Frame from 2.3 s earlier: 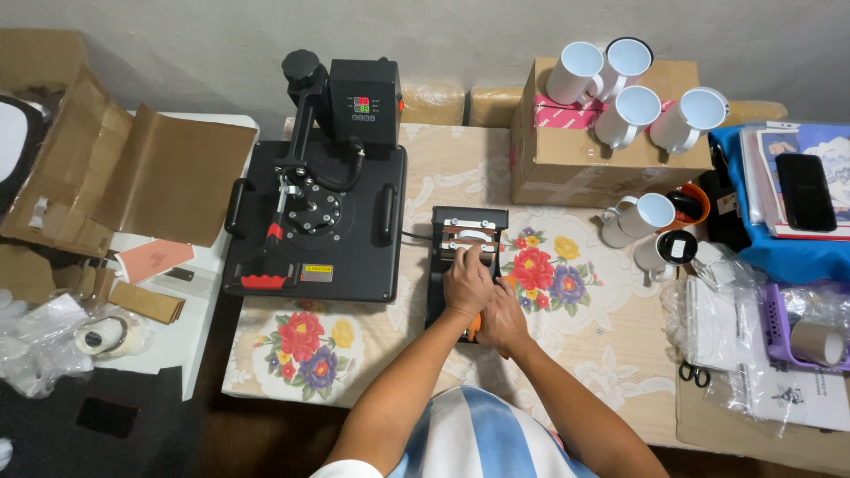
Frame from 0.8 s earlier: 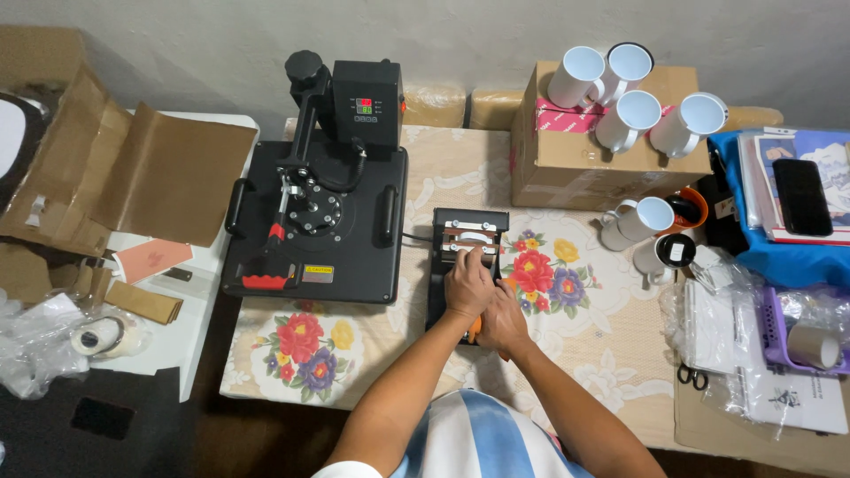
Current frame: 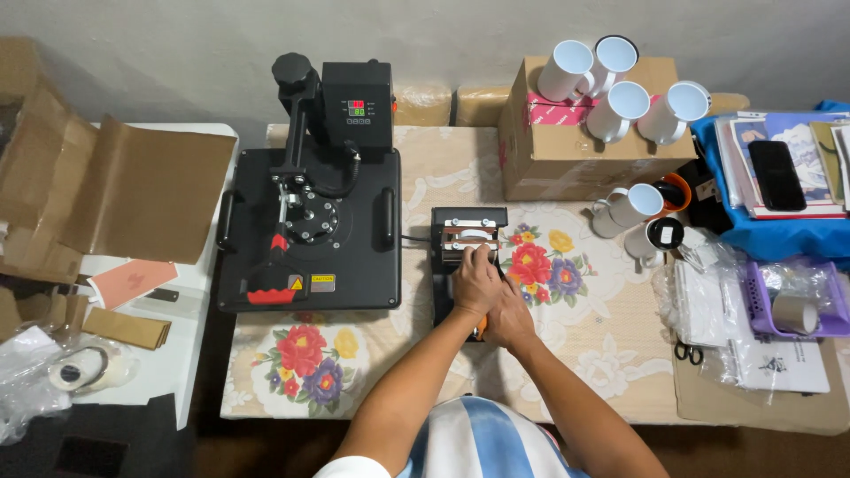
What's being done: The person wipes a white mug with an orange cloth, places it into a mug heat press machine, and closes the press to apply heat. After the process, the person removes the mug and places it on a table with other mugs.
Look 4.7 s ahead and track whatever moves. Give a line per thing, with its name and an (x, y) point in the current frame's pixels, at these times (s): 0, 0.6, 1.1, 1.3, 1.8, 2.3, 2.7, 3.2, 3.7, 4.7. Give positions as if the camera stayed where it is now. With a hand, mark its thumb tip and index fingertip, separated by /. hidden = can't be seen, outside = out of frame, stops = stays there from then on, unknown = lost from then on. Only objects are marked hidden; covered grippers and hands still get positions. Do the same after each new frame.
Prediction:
right hand: (484, 329)/(478, 282) (479, 332)/(480, 286) (480, 330)/(480, 290) (480, 331)/(482, 297) stops

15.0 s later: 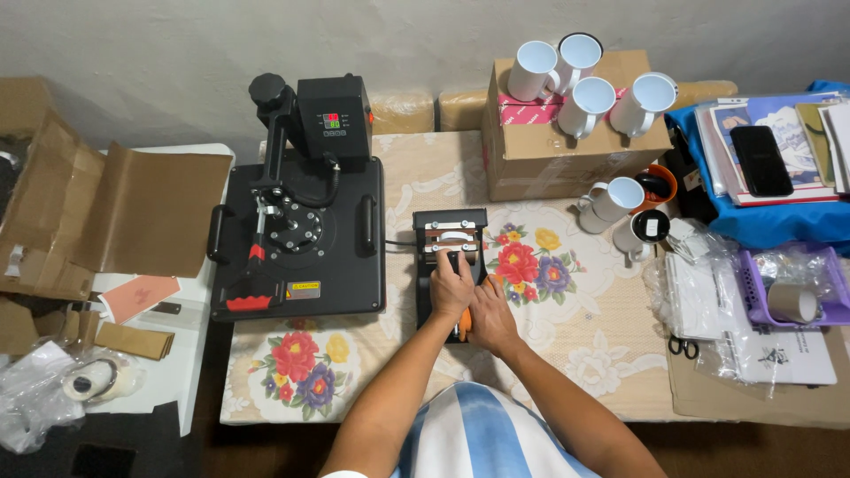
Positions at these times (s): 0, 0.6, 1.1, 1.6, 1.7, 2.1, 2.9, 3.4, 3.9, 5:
left hand: (459, 253)/(455, 257) (458, 253)/(453, 256) (463, 253)/(456, 255) (464, 237)/(470, 256) (465, 240)/(470, 255) (464, 242)/(470, 254) (460, 240)/(463, 248) (460, 241)/(464, 254) (459, 240)/(463, 252) (456, 234)/(461, 253)

